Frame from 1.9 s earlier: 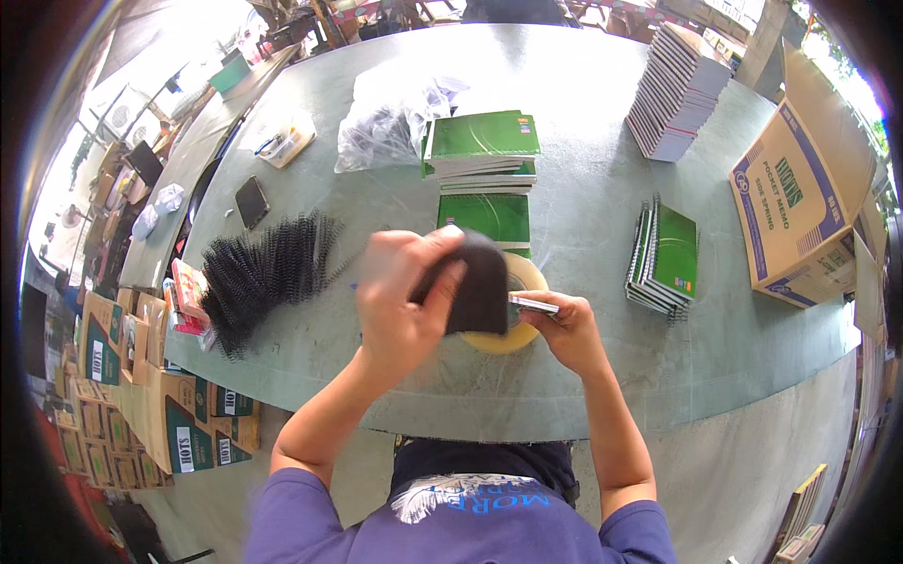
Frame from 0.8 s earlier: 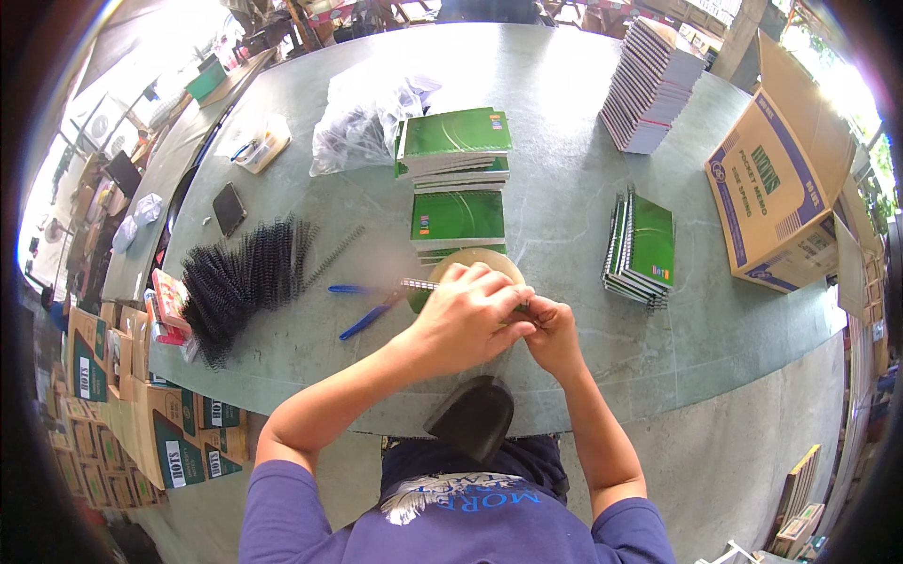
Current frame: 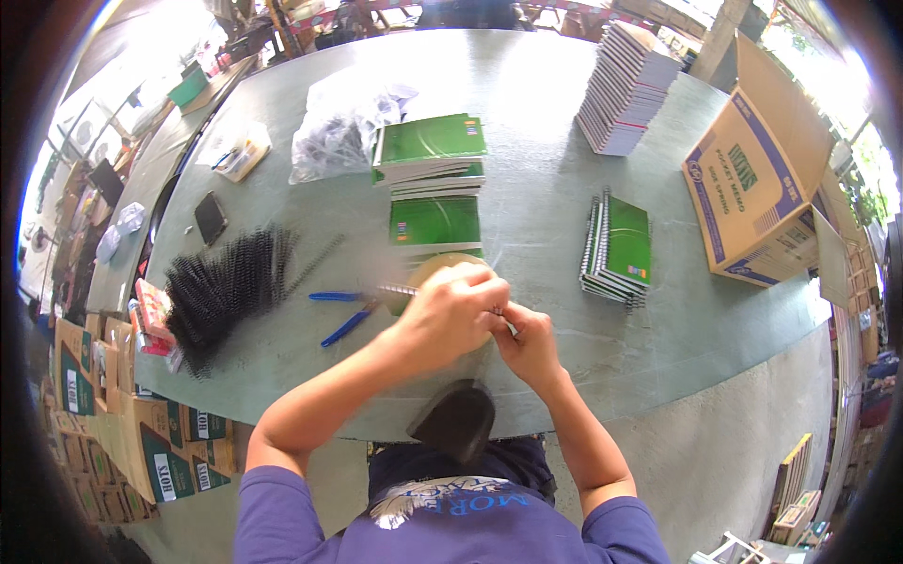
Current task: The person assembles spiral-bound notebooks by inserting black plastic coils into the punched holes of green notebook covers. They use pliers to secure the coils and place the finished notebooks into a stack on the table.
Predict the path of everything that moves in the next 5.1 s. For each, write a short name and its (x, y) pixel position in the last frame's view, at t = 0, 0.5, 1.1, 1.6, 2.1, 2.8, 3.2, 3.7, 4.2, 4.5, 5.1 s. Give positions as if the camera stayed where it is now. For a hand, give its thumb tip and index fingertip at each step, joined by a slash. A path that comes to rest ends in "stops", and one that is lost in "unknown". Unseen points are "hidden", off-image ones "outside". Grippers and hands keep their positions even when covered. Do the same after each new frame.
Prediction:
black curved rubber pad: (456, 420) (456, 420) (456, 420) (456, 420) (456, 420) (456, 420) (456, 420) (456, 420) (456, 420) (456, 420) (400, 342)
green notebook: (437, 299) (626, 231) (626, 241) stops
green notebook: (435, 221) (435, 221) (435, 221) (414, 209) (473, 289) (453, 284) (471, 284) (471, 291) (461, 293) (464, 293) (450, 292)
black spiral coil: (409, 292) (595, 224) hidden hidden hidden hidden hidden hidden hidden hidden hidden
black spiral coil: (316, 262) (316, 262) (316, 262) (316, 262) (316, 262) (349, 344) (381, 307) (386, 346) (376, 291) (381, 287) (370, 289)
left hand: (495, 317)/(495, 301) (600, 426)/(620, 407) outside (376, 301)/(380, 288) (396, 293)/(395, 274) (349, 280)/(348, 245) (397, 306)/(396, 289) (401, 294)/(407, 303) (381, 291)/(380, 275) (390, 291)/(380, 282) (386, 315)/(395, 298)
right hand: (488, 318)/(486, 308) (645, 216)/(646, 197) (449, 236)/(451, 218) (426, 238)/(421, 219) (460, 293)/(456, 281) (430, 283)/(426, 270) (418, 288)/(424, 272) (412, 301)/(416, 282) (411, 285)/(413, 270) (415, 291)/(412, 269) (463, 298)/(456, 281)

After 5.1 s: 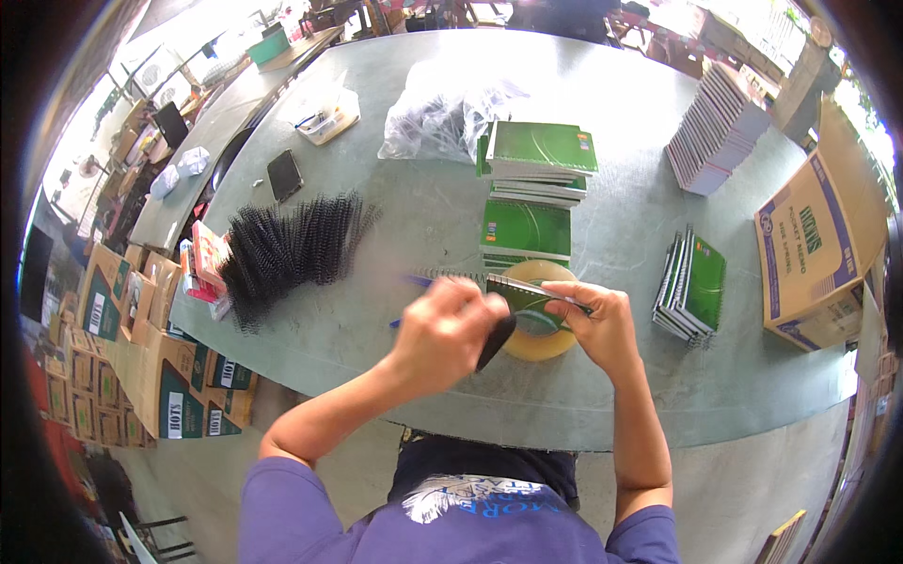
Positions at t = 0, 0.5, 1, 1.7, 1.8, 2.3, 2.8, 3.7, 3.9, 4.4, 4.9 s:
black curved rubber pad: (494, 338) (492, 410) (490, 397) (490, 397) (490, 397) (490, 397) (504, 347) (540, 350) (541, 357) (520, 390) (508, 392)
blue-handled pliers: (412, 296) (412, 296) (430, 322) (475, 297) (477, 299) (422, 304) (434, 317) stops
green notebook: (536, 298) (535, 301) (535, 298) (537, 300) (536, 302) (536, 298) (542, 318) (546, 313) (543, 311) (542, 305) (560, 326)
black spiral coil: (459, 278) (447, 284) (450, 283) (449, 266) (447, 259) (462, 251) (461, 293) (527, 301) (518, 293) (545, 295) (559, 319)
left hand: (479, 308)/(495, 293) (506, 375)/(510, 357) (411, 340)/(420, 310) (458, 322)/(454, 284) (462, 321)/(458, 289) (474, 351)/(462, 326) (486, 326)/(502, 308) (527, 317)/(544, 298) (538, 318)/(553, 298) (517, 378)/(522, 350) (544, 323)/(549, 301)
right hand: (552, 306)/(549, 288) (546, 303)/(543, 291) (506, 286)/(512, 277) (507, 292)/(514, 274) (507, 294)/(514, 277) (555, 306)/(561, 287) (554, 325)/(554, 306) (548, 336)/(541, 307) (548, 334)/(537, 307) (553, 319)/(548, 299) (570, 329)/(571, 311)

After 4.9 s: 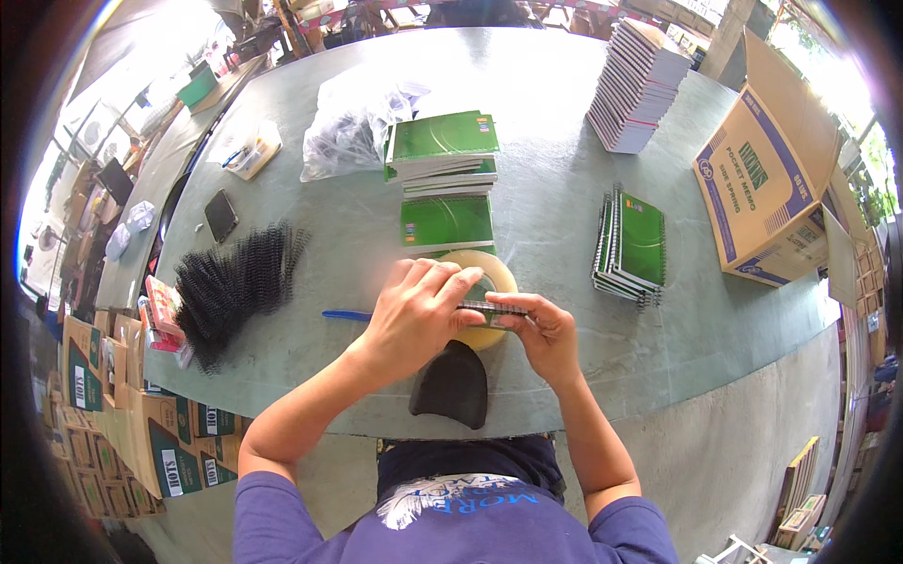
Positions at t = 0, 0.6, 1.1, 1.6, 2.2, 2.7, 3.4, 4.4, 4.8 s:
green notebook: (480, 313) (458, 301) (463, 298) (647, 234) stops
green notebook: (446, 221) (446, 221) (446, 221) (446, 221) (446, 221) (437, 227) (481, 295) (465, 283) (464, 285)
black spiral coil: (480, 306) (441, 290) (443, 285) (622, 230) hidden hidden hidden hidden hidden
left hand: (468, 313)/(469, 291) (514, 320)/(523, 304) (519, 313)/(530, 287) (444, 298)/(442, 272) (345, 330)/(340, 319) (410, 331)/(404, 316) (438, 300)/(438, 270) (407, 302)/(402, 290) (408, 305)/(408, 307)
right hand: (500, 314)/(497, 296) (512, 320)/(511, 307) (516, 317)/(510, 302) (624, 278)/(628, 258) (411, 256)/(406, 246) (424, 242)/(422, 234) (473, 292)/(470, 277) (449, 282)/(434, 267) (451, 282)/(432, 268)

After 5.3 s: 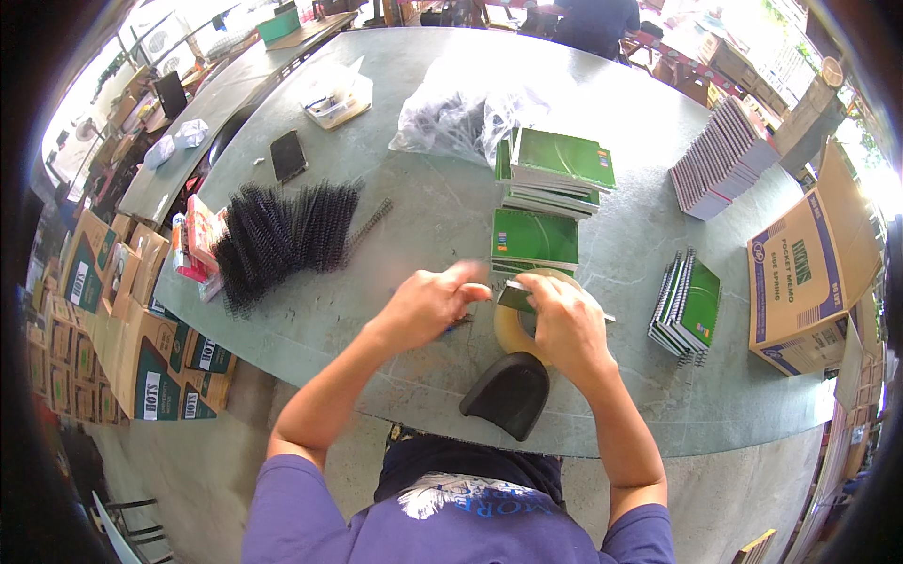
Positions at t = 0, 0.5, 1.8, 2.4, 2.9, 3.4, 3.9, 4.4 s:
black curved rubber pad: (508, 395) (508, 395) (532, 333) (518, 431) (508, 428) stops
green notebook: (550, 303) (553, 306) (556, 315) (532, 318) (553, 322) (537, 310) (534, 303) (648, 280)
black spiral coil: (476, 293) (486, 292) (527, 294) (519, 309) (553, 318) (517, 296) (521, 286) (662, 292)
left hand: (482, 291)/(482, 273) (489, 288)/(484, 276) (519, 310)/(535, 285) (528, 408)/(538, 389) (550, 320)/(558, 299) (589, 348)/(596, 322) (584, 342)/(595, 330) (616, 340)/(638, 310)
right hand: (526, 303)/(521, 286) (514, 295)/(514, 276) (551, 331)/(551, 310) (548, 334)/(544, 309) (573, 332)/(577, 308) (570, 338)/(571, 327) (579, 335)/(575, 326) (664, 319)/(653, 301)

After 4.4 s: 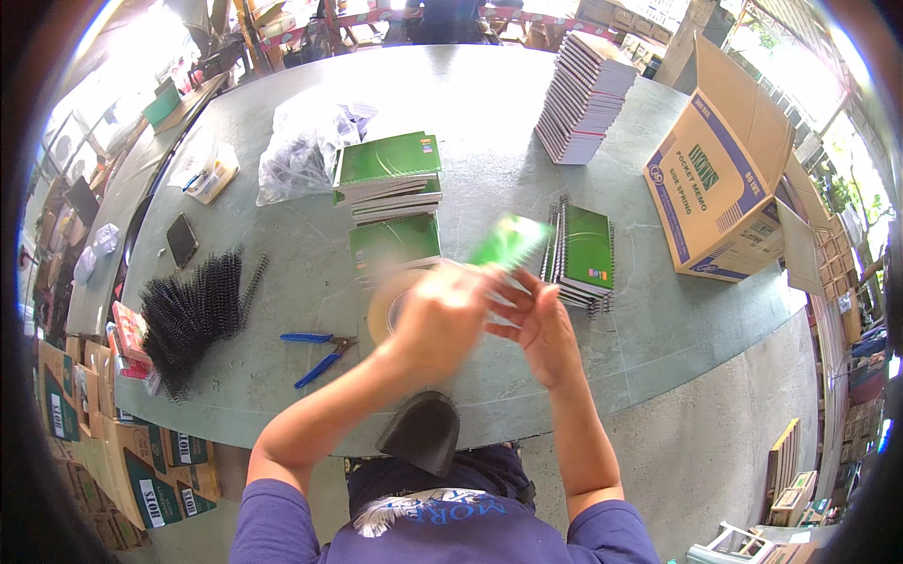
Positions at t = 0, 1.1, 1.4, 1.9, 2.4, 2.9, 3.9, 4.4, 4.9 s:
black curved rubber pad: (422, 431) (422, 431) (422, 431) (422, 431) (422, 431) (422, 431) (422, 431) (422, 431) (369, 335)
green notebook: (505, 248) (586, 249) stops
green notebook: (395, 243) (395, 243) (392, 251) (426, 301) (403, 304) (404, 299) (408, 305) (406, 305) (435, 301)
black spiral coil: (254, 283) (254, 283) (254, 283) (254, 283) (268, 281) (328, 315) (334, 313) (337, 299) (392, 295)
left hand: (488, 319)/(499, 282) (311, 340)/(307, 332) (354, 327)/(355, 320) (420, 316)/(417, 293) (272, 292)/(262, 288) (352, 313)/(349, 300) (350, 300)/(346, 295) (344, 308)/(337, 296) (379, 354)/(379, 325)
right hand: (539, 281)/(528, 266) (358, 281)/(357, 269) (363, 279)/(364, 266) (445, 293)/(450, 270) (397, 302)/(396, 296) (392, 296)/(382, 284) (374, 312)/(381, 297) (371, 305)/(368, 285) (445, 314)/(439, 293)

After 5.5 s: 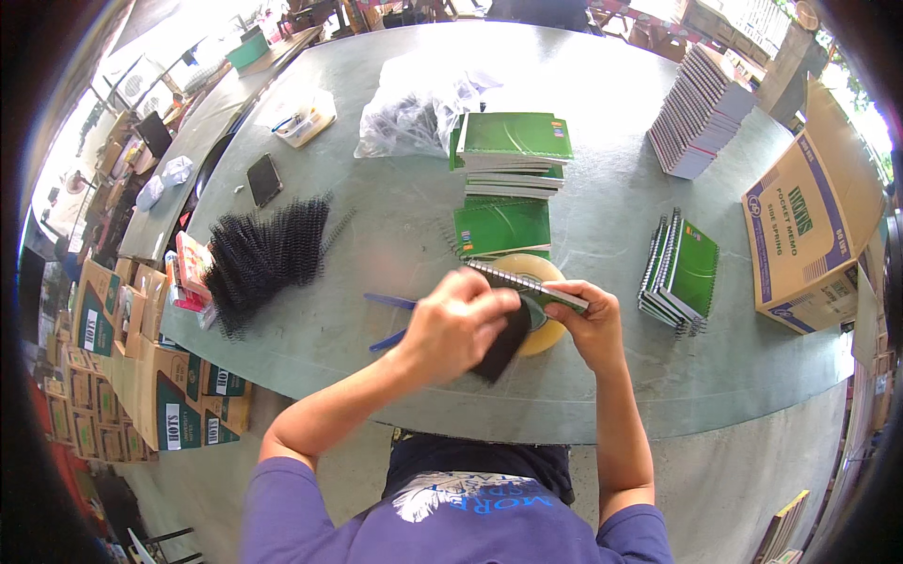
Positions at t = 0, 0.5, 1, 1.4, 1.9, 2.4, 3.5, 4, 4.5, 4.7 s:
black curved rubber pad: (501, 343) (534, 330) (510, 415) stops
green notebook: (526, 288) (567, 298) (537, 297) (524, 293) (516, 288) (722, 240) (689, 266) stops
green notebook: (502, 227) (502, 227) (502, 227) (502, 227) (502, 227) (502, 227) (478, 208) (552, 293) (530, 278) (526, 280)
black spiral coil: (494, 271) (568, 297) (540, 290) (505, 278) (503, 275) (712, 238) hidden hidden hidden hidden
black spiral coil: (337, 233) (337, 233) (337, 233) (337, 233) (337, 233) (337, 233) (337, 233) (337, 233) (337, 233) (327, 204)
left hand: (487, 310)/(502, 294) (522, 285)/(533, 260) (543, 351)/(550, 327) (575, 324)/(579, 299) (570, 319)/(571, 313) (590, 516)/(605, 490) (425, 269)/(422, 251) (461, 264)/(464, 244) (387, 228)/(382, 224) (351, 206)/(349, 209)
right hand: (545, 309)/(542, 287) (546, 318)/(538, 293) (548, 308)/(545, 286) (553, 317)/(547, 309) (557, 318)/(546, 309) (693, 285)/(707, 259) (487, 225)/(486, 210) (535, 293)/(531, 281) (510, 276)/(509, 266) (503, 275)/(503, 266)

